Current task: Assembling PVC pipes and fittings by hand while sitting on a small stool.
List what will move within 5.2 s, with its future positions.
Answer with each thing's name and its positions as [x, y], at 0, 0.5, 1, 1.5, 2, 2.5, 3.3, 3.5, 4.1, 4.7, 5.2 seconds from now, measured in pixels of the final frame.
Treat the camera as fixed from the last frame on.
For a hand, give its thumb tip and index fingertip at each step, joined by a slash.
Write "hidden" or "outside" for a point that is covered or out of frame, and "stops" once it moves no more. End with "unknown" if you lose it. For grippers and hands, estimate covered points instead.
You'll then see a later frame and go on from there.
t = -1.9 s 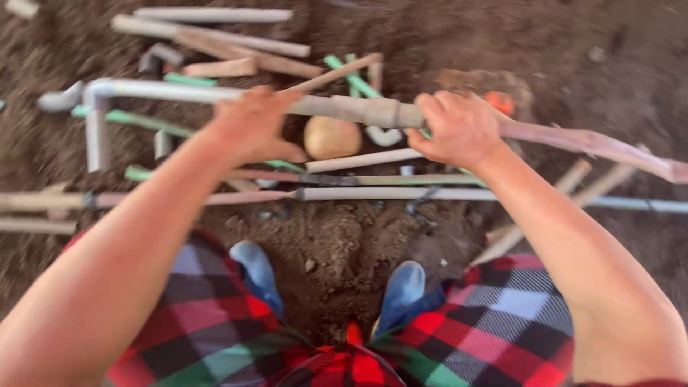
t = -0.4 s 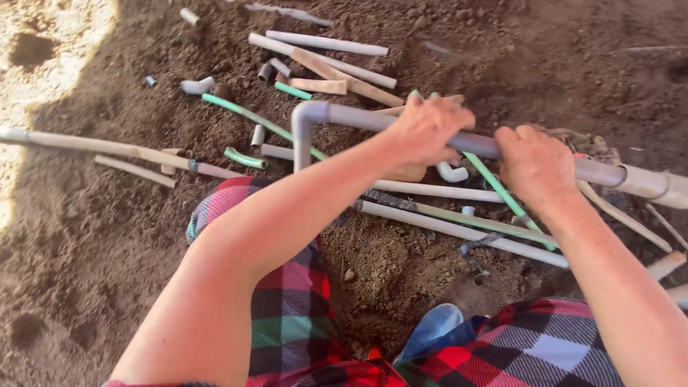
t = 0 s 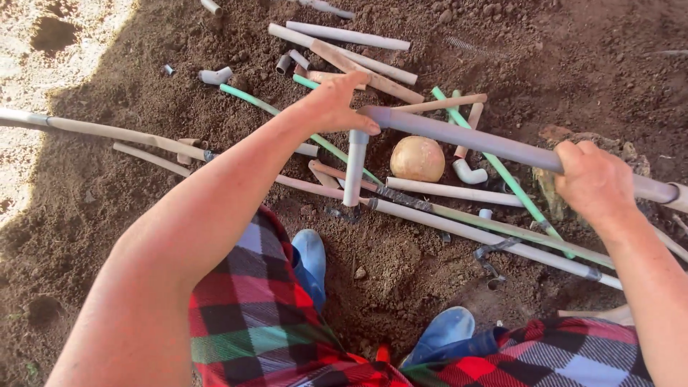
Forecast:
long gray PVC pipe: [516, 153] [534, 135] [658, 112] [533, 189] [476, 212] [476, 212] [476, 212] [476, 212] [457, 204] [506, 203] [543, 195]
gray PVC elbow fitting: [363, 116] [390, 77] [361, 104] [398, 84] [436, 158] [482, 163] [547, 146] [553, 152] [355, 145] stops
short light gray PVC pipe: [355, 170] [354, 151] [321, 155] [354, 145] [398, 162] [417, 165] [427, 167] [405, 77] [411, 86] [419, 108] [435, 120]
bent pinkish pipe with coupling: [678, 198] [672, 210] [679, 225] [685, 238] [650, 257] [650, 257] [650, 257] [650, 257] [613, 247] [640, 249] [675, 254]
left hand: [379, 131]/[369, 74] [383, 103]/[385, 62] [359, 125]/[360, 113] [398, 110]/[391, 73] [417, 171]/[454, 123] [437, 183]/[427, 162] [459, 181]/[423, 168] [415, 104]/[389, 67] [410, 121]/[403, 87] [423, 115]/[418, 83] [439, 118]/[420, 89]
right hand: [564, 171]/[563, 172] [577, 167]/[575, 155] [672, 183]/[671, 200] [555, 206]/[570, 203] [445, 196]/[465, 138] [459, 184]/[474, 165] [528, 159]/[541, 139] [524, 175]/[542, 153] [415, 206]/[413, 180] [468, 209]/[477, 195] [486, 189]/[494, 171]

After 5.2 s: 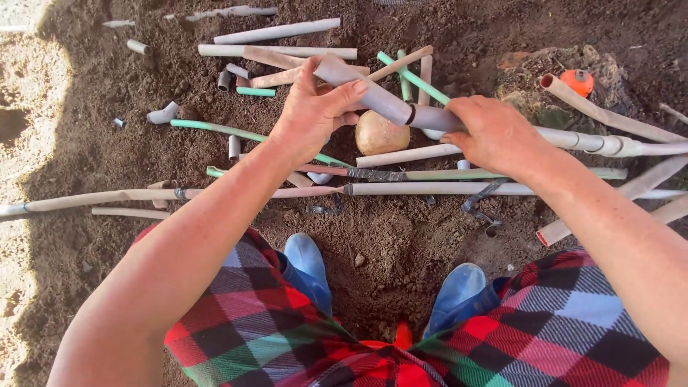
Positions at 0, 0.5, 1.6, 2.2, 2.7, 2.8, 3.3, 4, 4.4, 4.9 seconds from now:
long gray PVC pipe: [500, 129] [510, 121] [509, 129] [499, 141] [504, 150] [508, 156] [526, 162] [519, 153] [511, 159] [536, 147]
short light gray PVC pipe: [363, 89] [376, 89] [387, 125] [380, 139] [395, 147] [401, 151] [397, 166] [403, 162] [349, 178] [359, 259]
bent pinkish pipe with coupling: [648, 148] [661, 150] [661, 151] [656, 152] outside outside outside outside [644, 148] [637, 137]
left hand: [362, 87]/[340, 63] [370, 90]/[350, 72] [414, 141]/[416, 111] [399, 164]/[398, 137] [420, 167]/[417, 135] [416, 170]/[409, 141] [426, 178]/[404, 167] [422, 177]/[419, 149] [374, 178]/[372, 165] [382, 178]/[371, 163]
right hand: [444, 141]/[449, 120] [457, 133]/[459, 110] [457, 138]/[455, 113] [448, 152]/[444, 137] [439, 163]/[435, 146] [429, 165]/[426, 150] [442, 170]/[433, 161] [441, 172]/[438, 164] [442, 185]/[441, 165] [468, 170]/[475, 153]

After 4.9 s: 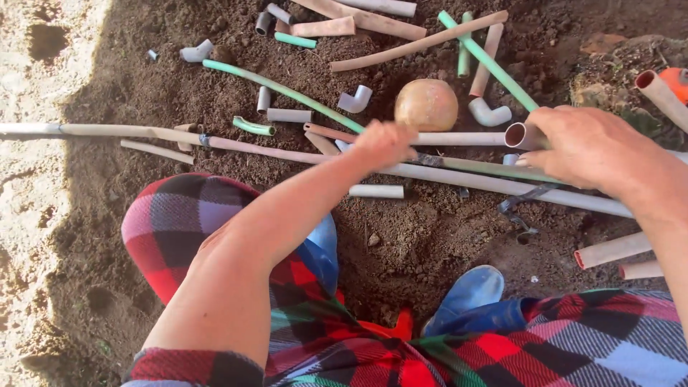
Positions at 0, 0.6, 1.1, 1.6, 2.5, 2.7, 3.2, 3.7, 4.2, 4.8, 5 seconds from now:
long gray PVC pipe: [618, 154] [620, 135] [668, 104] [676, 130] [630, 135] [625, 136] [629, 157] [560, 170] [526, 162] [522, 163] [518, 159]
gray PVC elbow fitting: [356, 101] [359, 99] outside [527, 75] [524, 94] [521, 99] [518, 113] [455, 129] [420, 138] [426, 140] [420, 140]
short light gray PVC pipe: [374, 191] [374, 191] [374, 191] [374, 191] [374, 191] [374, 191] [374, 191] [374, 191] [372, 174] [370, 153] [358, 146]
bent pinkish pipe with coupling: outside outside outside outside outside outside outside [664, 199] outside stops
left hand: [416, 155]/[408, 137] [358, 100]/[365, 88] [475, 12]/outside [502, 92]/[557, 16] [527, 117]/[561, 67] [522, 119]/[546, 71] [519, 129]/[528, 101] [469, 146]/[451, 130] [429, 155]/[417, 127] [433, 150]/[427, 128] [433, 150]/[426, 128]
right hand: [521, 166]/[534, 147] [535, 158]/[537, 153] [550, 102]/[560, 79] [552, 127]/[561, 113] [535, 133]/[551, 128] [523, 138]/[540, 122] [533, 143]/[516, 143] [491, 149]/[487, 148] [373, 239]/[377, 244] [446, 141]/[465, 132] [432, 129]/[452, 123]

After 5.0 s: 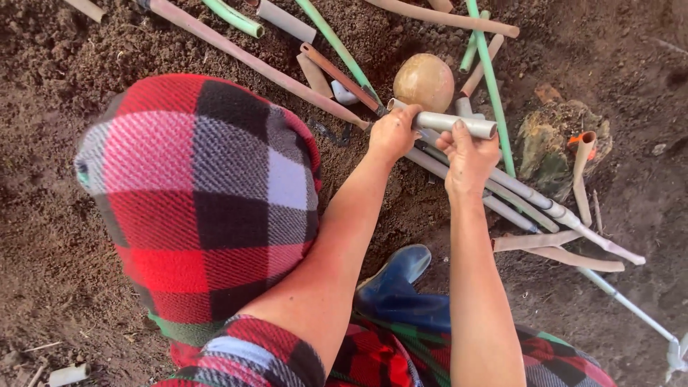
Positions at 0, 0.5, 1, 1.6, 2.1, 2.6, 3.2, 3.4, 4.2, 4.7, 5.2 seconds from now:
long gray PVC pipe: [489, 170] [493, 174] [497, 174] [493, 177] [506, 181] [505, 180] [505, 174] [511, 178] [513, 179] [513, 177] [500, 167]
gray PVC elbow fitting: [412, 121] [415, 123] [413, 124] [418, 127] [433, 129] [439, 125] [439, 115] [437, 113] [435, 118] [445, 126] [408, 97]
short light gray PVC pipe: [456, 125] [446, 118] [445, 119] [460, 123] [471, 125] [480, 122] [481, 108] [479, 100] [473, 93] [486, 118] [446, 69]
bent pinkish pipe with coupling: [600, 240] [601, 238] [612, 237] [607, 243] [611, 247] [612, 244] [615, 243] [628, 246] [638, 248] [622, 238] [648, 252]
left hand: [420, 135]/[421, 112] [417, 136]/[417, 114] [416, 135]/[417, 112] [435, 140]/[429, 117] [441, 137]/[438, 119] [450, 131]/[443, 120] [453, 126]/[444, 106] [451, 129]/[444, 100] [454, 133]/[443, 103] [464, 136]/[460, 120] [473, 106]/[455, 111]
right hand: [458, 122]/[471, 122] [438, 119]/[454, 115] [433, 121]/[450, 118] [460, 118]/[479, 112] [473, 118]/[489, 114] [464, 116]/[480, 111] [462, 161]/[461, 159] [492, 188]/[482, 189] [510, 179]/[486, 176] [501, 155]/[494, 158] [488, 137]/[471, 140]

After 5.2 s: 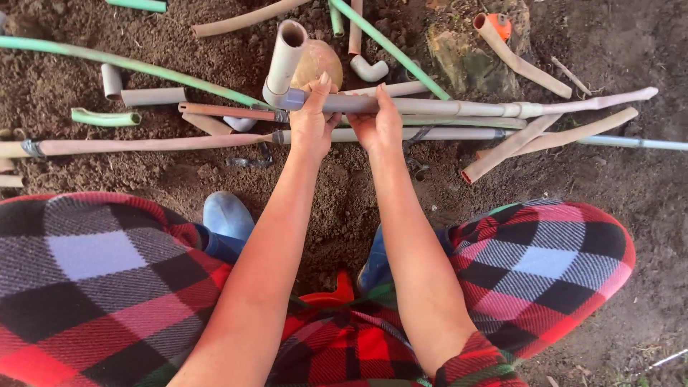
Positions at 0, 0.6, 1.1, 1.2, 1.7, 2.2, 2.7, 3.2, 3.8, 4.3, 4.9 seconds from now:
long gray PVC pipe: [403, 106] [395, 104] [399, 107] [409, 108] [447, 49] outside [531, 27] outside outside outside outside
gray PVC elbow fitting: [281, 98] [276, 99] [260, 87] [261, 87] [257, 9] outside outside outside outside outside [32, 12]
short light gray PVC pipe: [285, 58] [268, 59] [238, 33] [237, 35] outside outside outside outside outside outside outside
bent pinkish pipe with coupling: [581, 105] [595, 99] [605, 88] [611, 88] outside outside outside outside outside outside outside
left hand: [329, 74]/[323, 86] [320, 76]/[317, 89] [314, 66]/[315, 79] [313, 67]/[316, 79] outside/[322, 3] outside outside outside outside outside outside
right hand: [382, 86]/[373, 96] [498, 97]/[493, 103] [515, 103]/[538, 123] [509, 104]/[535, 123] [606, 63]/[604, 71] outside outside outside outside outside outside

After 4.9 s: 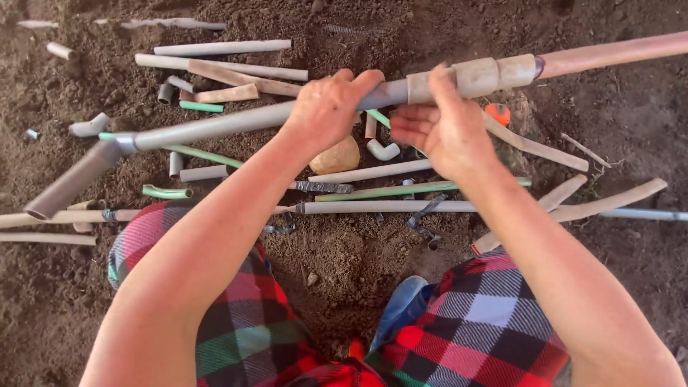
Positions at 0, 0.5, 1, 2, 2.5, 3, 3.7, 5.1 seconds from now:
long gray PVC pipe: [274, 115] [252, 123] [262, 117] [259, 157] [228, 156] [232, 159] [236, 193] [217, 175]
gray PVC elbow fitting: [123, 143] [66, 120] [57, 75] [71, 139] [8, 160] [23, 165] [44, 212] [66, 190]
short light gray PVC pipe: [71, 182] [12, 156] outside [13, 177] hidden hidden hidden hidden
bent pinkish pipe with coupling: [575, 60] [558, 146] [562, 202] [553, 203] [583, 165] [568, 160] [547, 170] [527, 160]
left hand: [342, 102]/[374, 78] [343, 132]/[371, 116] [320, 157]/[330, 125] [368, 189]/[368, 161] [334, 184]/[336, 153] [339, 190]/[340, 157] [362, 212]/[359, 178] [375, 175]/[362, 155]
right hand: [428, 70]/[409, 93] [415, 162]/[419, 126] [413, 179]/[422, 156] [416, 200]/[416, 180] [473, 164]/[467, 143] [451, 175]/[442, 158] [424, 184]/[411, 178] [494, 185]/[491, 127]

